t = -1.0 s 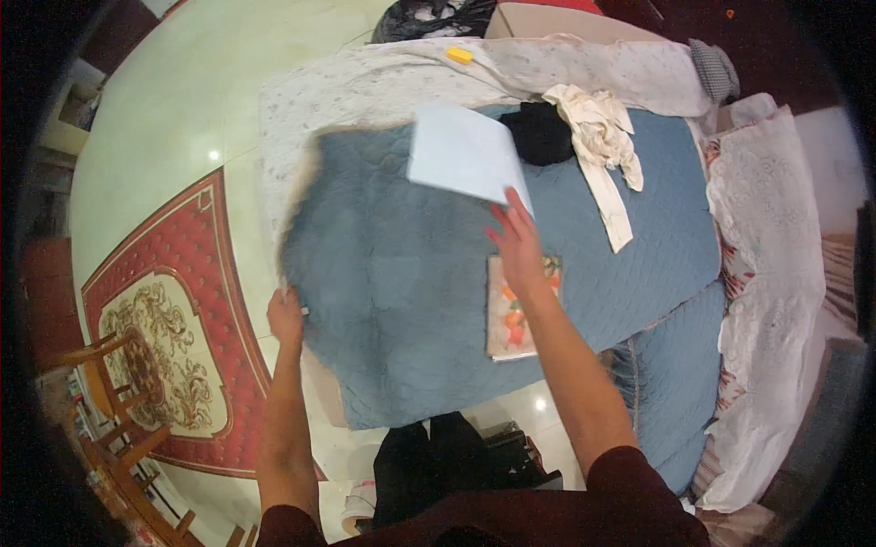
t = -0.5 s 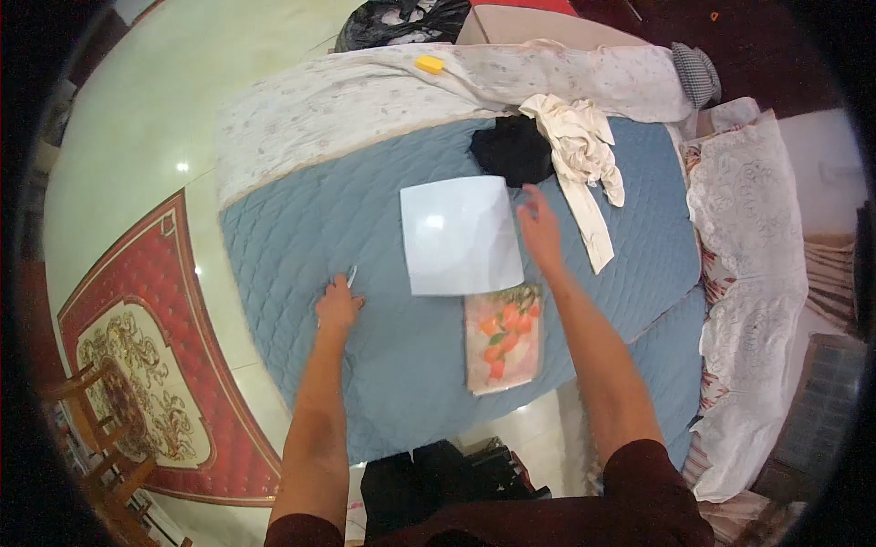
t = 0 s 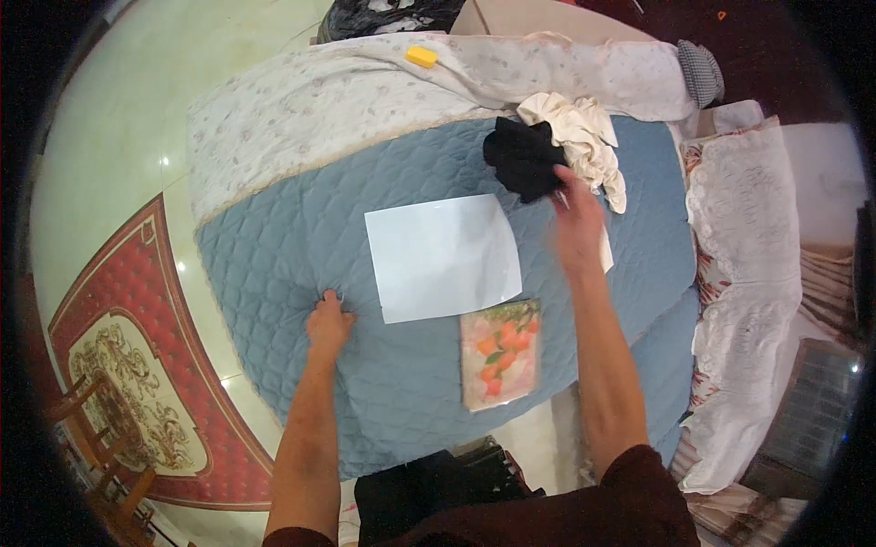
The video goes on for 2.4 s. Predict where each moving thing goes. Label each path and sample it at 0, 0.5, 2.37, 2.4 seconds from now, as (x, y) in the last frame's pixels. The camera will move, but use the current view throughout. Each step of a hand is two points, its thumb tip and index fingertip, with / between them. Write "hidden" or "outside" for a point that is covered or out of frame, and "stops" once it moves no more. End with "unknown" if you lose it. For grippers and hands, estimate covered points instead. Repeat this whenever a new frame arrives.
black garment with lettering: (524, 157) (437, 345) (589, 437) (589, 437)
small white pen-like stick: (339, 299) (337, 294) (272, 534) (254, 529)
left hand: (353, 314)/(334, 301) (350, 313)/(331, 303) outside/(296, 544) outside/(274, 538)
right hand: (583, 187)/(564, 172) (533, 358)/(518, 343) outside/(270, 537) outside/(252, 537)

